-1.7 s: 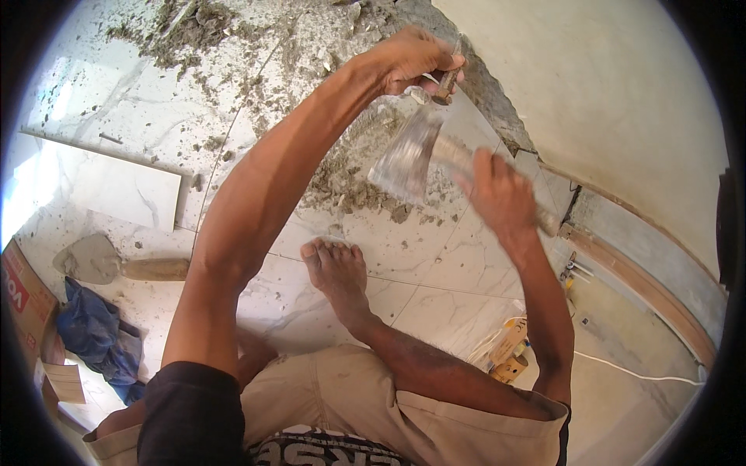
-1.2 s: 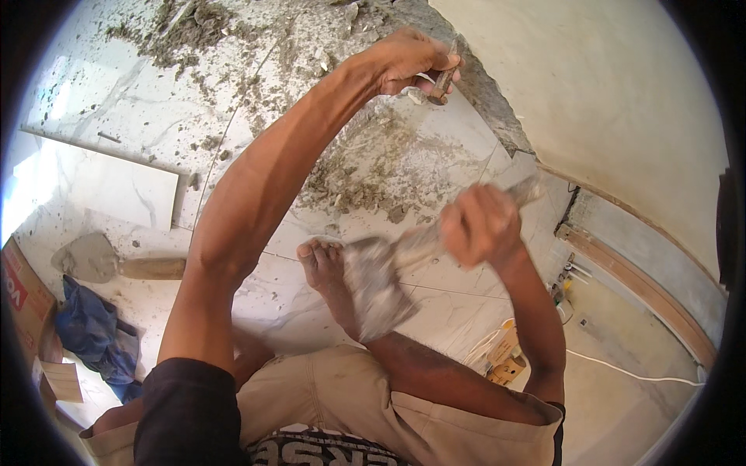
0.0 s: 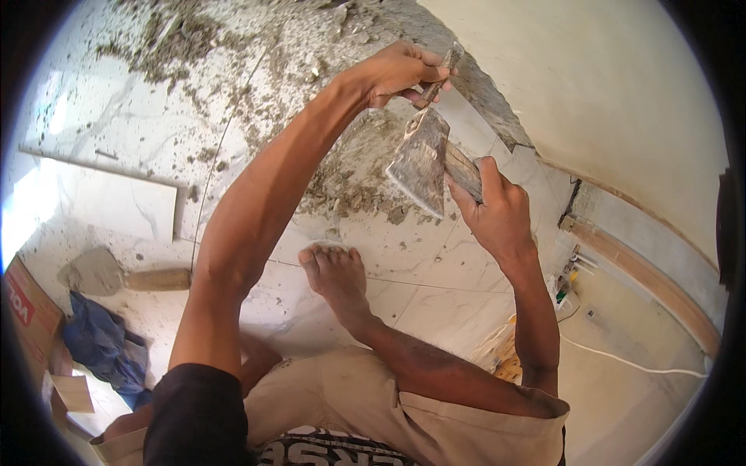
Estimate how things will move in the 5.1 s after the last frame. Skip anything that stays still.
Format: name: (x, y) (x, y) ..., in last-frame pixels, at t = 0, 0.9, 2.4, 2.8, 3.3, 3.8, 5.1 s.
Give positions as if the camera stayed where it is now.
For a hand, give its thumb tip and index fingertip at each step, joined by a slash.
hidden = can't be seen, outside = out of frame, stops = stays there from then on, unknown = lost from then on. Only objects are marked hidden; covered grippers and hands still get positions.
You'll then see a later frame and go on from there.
metal chisel: (437, 79) (367, 142) (366, 158) stops
hatchet with wooden handle: (455, 169) (446, 220) (437, 234) stops
long white marble-look tile strip: (103, 196) (103, 196) (176, 174) (447, 106) (484, 127) (468, 112) (442, 81)
left hand: (451, 72)/(452, 82) (354, 166)/(357, 163) (51, 140)/(82, 124) (407, 56)/(371, 42) (503, 130)/(464, 107) (490, 104)/(440, 92) outside
right hand: (448, 188)/(477, 175) (438, 231)/(450, 225) (318, 243)/(308, 190) (482, 175)/(489, 166) (519, 193)/(522, 190) (511, 176)/(515, 174) (492, 139)/(493, 138)

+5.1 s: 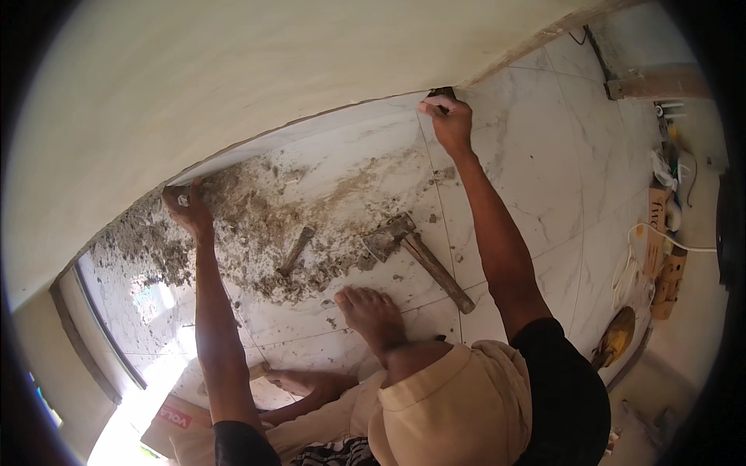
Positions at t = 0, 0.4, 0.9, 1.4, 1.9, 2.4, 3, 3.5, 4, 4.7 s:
long white marble-look tile strip: (309, 130) (306, 130) (300, 131) (297, 130) (298, 129) (297, 130) (296, 130) (295, 128) (296, 122) (293, 128)
left hand: (195, 180)/(177, 182) (192, 179)/(175, 180) (189, 181)/(180, 179) (190, 182)/(181, 179) (191, 181)/(179, 181) (191, 180)/(183, 181) (189, 183)/(181, 182) (188, 184)/(191, 181) (194, 180)/(193, 176) (191, 182)/(186, 179)
right hand: (422, 104)/(424, 102) (412, 107)/(412, 103) (402, 106)/(409, 103) (401, 105)/(412, 103) (401, 105)/(411, 103) (404, 105)/(411, 105) (405, 106)/(422, 98) (410, 103)/(420, 101) (423, 101)/(431, 96) (419, 103)/(427, 99)

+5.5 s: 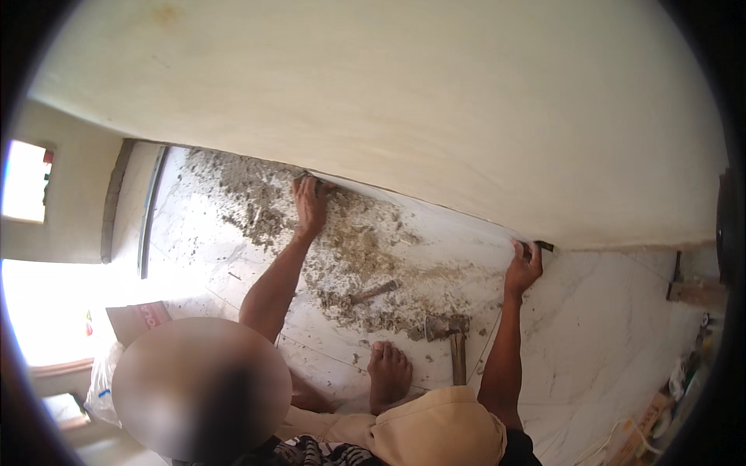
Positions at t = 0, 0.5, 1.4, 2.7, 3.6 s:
long white marble-look tile strip: (428, 211) (425, 215) (424, 243) (476, 312) (463, 281)
left hand: (326, 186)/(323, 184) (331, 189)/(324, 185) (317, 209)/(318, 204) (285, 195)/(277, 177) (294, 194)/(274, 178)
right hand: (517, 242)/(522, 241) (521, 243)/(526, 241) (516, 280)/(525, 272) (509, 364)/(517, 359) (511, 316)/(516, 311)

